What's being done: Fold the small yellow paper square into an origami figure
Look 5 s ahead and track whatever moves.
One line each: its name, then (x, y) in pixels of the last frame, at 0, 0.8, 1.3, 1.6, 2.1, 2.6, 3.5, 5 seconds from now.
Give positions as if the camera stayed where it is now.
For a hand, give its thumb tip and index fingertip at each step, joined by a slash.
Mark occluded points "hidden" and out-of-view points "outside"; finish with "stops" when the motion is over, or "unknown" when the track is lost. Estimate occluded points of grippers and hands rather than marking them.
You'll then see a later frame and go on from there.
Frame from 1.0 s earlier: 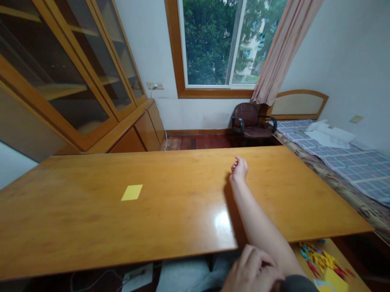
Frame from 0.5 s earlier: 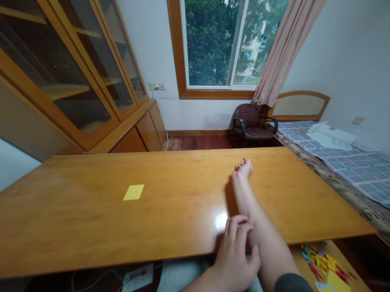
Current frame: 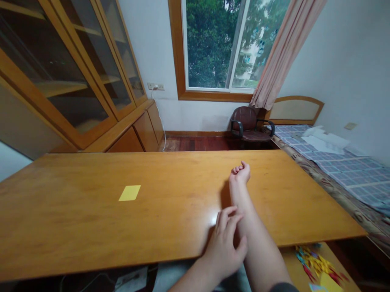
left hand: (240, 244)/(245, 220) (144, 207)/(145, 198) (134, 202)/(125, 196) (133, 202)/(127, 196) (134, 202)/(128, 197) (132, 200)/(126, 195) (145, 199)/(139, 186) unknown
right hand: (244, 162)/(245, 165) (250, 191)/(249, 194) (248, 203)/(250, 195) (248, 203)/(250, 194) (247, 204)/(246, 196) (244, 205)/(241, 199) (225, 204)/(221, 190) (198, 210)/(197, 188)

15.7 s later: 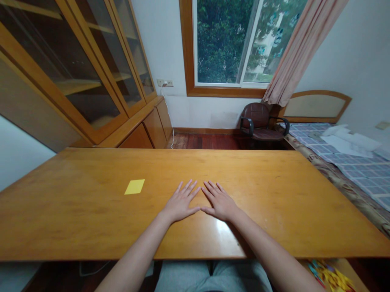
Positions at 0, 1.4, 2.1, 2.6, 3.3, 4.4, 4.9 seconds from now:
small yellow paper square: (135, 187) (135, 187) (137, 186) (140, 184) (196, 195) (203, 191) (201, 193)
left hand: (200, 209)/(201, 188) (156, 185)/(157, 180) (138, 192)/(134, 185) (140, 187)/(138, 180) (196, 200)/(196, 188) (197, 198)/(197, 197) (198, 198)/(193, 193)

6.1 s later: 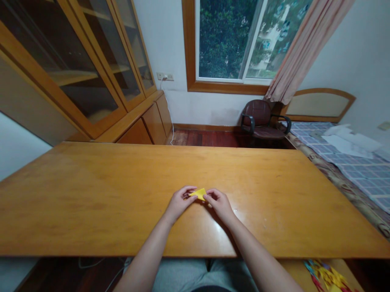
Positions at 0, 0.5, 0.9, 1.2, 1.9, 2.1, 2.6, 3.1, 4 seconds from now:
small yellow paper square: (199, 194) (199, 195) (200, 195) (201, 194) (202, 197) (201, 196) (201, 195) (206, 189) (201, 191)
left hand: (197, 196)/(196, 190) (196, 196)/(196, 191) (196, 196)/(196, 192) (196, 197)/(198, 192) (194, 201)/(200, 198) (194, 198)/(197, 195) (199, 198)/(197, 186) (199, 190)/(199, 190) (199, 190)/(197, 185)
right hand: (205, 196)/(205, 197) (205, 195)/(205, 197) (205, 195)/(205, 197) (206, 193)/(206, 195) (206, 193)/(205, 197) (209, 190)/(205, 191) (204, 199)/(204, 186) (209, 191)/(211, 182) (208, 194)/(207, 186)

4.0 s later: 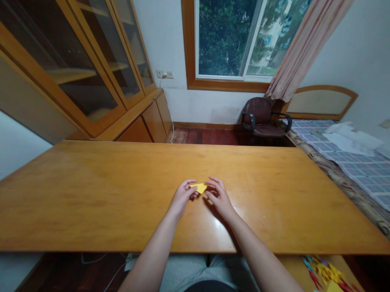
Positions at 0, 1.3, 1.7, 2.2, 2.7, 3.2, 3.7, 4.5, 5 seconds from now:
small yellow paper square: (200, 188) (206, 193) (205, 192) (206, 192) (206, 192) (207, 192) (207, 194) (207, 190) (207, 191)
left hand: (198, 187)/(196, 182) (203, 193)/(201, 192) (203, 194)/(201, 191) (202, 192)/(202, 194) (200, 191)/(200, 194) (198, 191)/(199, 194) (203, 193)/(202, 196) stops
right hand: (207, 191)/(206, 183) (208, 189)/(207, 192) (210, 188)/(209, 191) (210, 188)/(209, 191) (210, 188)/(210, 191) (211, 188)/(210, 191) (209, 189)/(209, 193) (205, 193)/(205, 190) (204, 196)/(205, 191)

